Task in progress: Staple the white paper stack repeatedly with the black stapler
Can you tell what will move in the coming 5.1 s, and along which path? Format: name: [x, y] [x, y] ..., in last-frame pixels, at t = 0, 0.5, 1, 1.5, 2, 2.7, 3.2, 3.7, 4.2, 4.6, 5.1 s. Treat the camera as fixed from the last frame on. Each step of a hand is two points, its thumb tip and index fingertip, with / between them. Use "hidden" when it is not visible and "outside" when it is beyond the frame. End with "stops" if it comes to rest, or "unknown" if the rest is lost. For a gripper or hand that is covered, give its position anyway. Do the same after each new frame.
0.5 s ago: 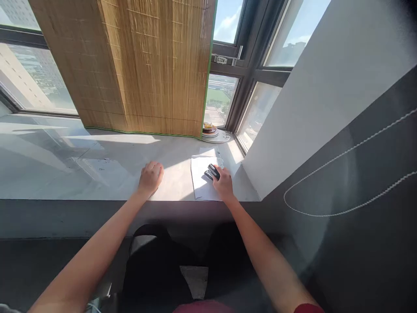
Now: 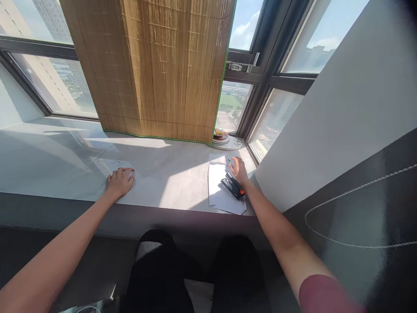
black stapler: [234, 186] [234, 186] [234, 186] [234, 186] [234, 186] [234, 186] [178, 180] [176, 176] [176, 177] [177, 178] [160, 181]
white paper stack: [225, 189] [202, 181] [152, 182] [176, 186] [186, 187] [175, 187] [170, 186] stops
left hand: [133, 175]/[133, 170] [132, 176]/[134, 172] [132, 177]/[134, 173] [132, 177]/[134, 173] [131, 177]/[133, 173] [131, 177]/[133, 173] [131, 178]/[135, 174] [160, 190]/[162, 183] [146, 172]/[152, 169] [131, 176]/[143, 170] [127, 179]/[139, 170]
right hand: [232, 164]/[232, 159] [211, 163]/[213, 158] [160, 161]/[164, 154] [183, 163]/[187, 156] [192, 165]/[195, 160] [183, 165]/[187, 160] [175, 177]/[180, 176] [178, 182]/[178, 179] [184, 181]/[184, 177] [186, 177]/[184, 176] [161, 185]/[155, 184]

